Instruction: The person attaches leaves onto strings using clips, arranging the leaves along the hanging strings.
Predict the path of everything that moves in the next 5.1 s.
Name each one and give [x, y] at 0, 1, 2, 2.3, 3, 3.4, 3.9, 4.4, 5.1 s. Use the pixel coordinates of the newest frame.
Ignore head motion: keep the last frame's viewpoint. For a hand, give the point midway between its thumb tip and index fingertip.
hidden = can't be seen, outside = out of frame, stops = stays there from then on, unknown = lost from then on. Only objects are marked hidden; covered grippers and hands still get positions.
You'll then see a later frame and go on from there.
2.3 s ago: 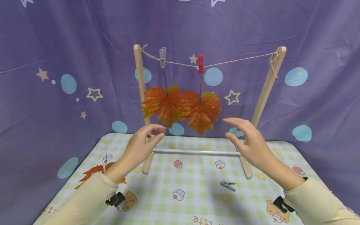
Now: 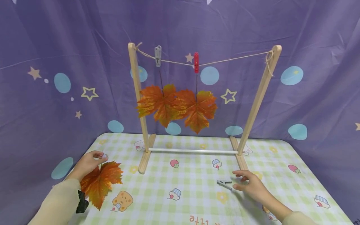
orange maple leaf: [101, 181] [100, 179] [101, 181] [102, 176] [98, 175] [95, 173] [96, 167] [108, 169] [141, 174]
gray clothespin: [224, 184] [224, 183] [224, 183] [224, 183] [224, 181] [227, 177] [230, 167] [230, 164] [237, 159]
left hand: [101, 156] [97, 165] [96, 167] [96, 168] [96, 163] [97, 156] [110, 151] [122, 148] [144, 147]
right hand: [229, 180] [223, 186] [223, 186] [223, 186] [222, 184] [225, 177] [229, 167] [230, 164] [238, 160]

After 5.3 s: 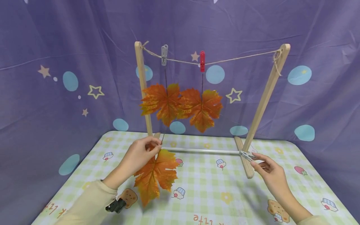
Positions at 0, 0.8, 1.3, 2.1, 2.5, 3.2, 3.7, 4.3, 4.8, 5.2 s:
orange maple leaf: [156, 174] [179, 169] [190, 165] [212, 147] [225, 136] [234, 123] [233, 117] [233, 114] [234, 111] [234, 111]
gray clothespin: [247, 156] [250, 156] [255, 159] [258, 160] [257, 158] [261, 156] [260, 154] [265, 140] [267, 129] [264, 114]
left hand: [157, 146] [183, 140] [197, 137] [217, 119] [226, 108] [230, 95] [228, 94] [230, 88] [230, 86] [232, 85]
right hand: [248, 157] [251, 157] [255, 160] [258, 160] [259, 157] [263, 155] [262, 152] [268, 140] [270, 128] [267, 111]

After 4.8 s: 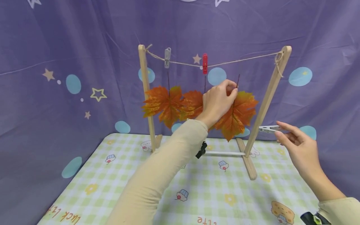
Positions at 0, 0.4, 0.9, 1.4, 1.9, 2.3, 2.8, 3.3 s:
gray clothespin: [269, 129] [266, 115] [261, 99] [263, 88] [264, 76] [263, 65] [255, 56] [250, 53]
right hand: [272, 128] [269, 112] [264, 96] [266, 84] [268, 71] [265, 59] [257, 48] [250, 44]

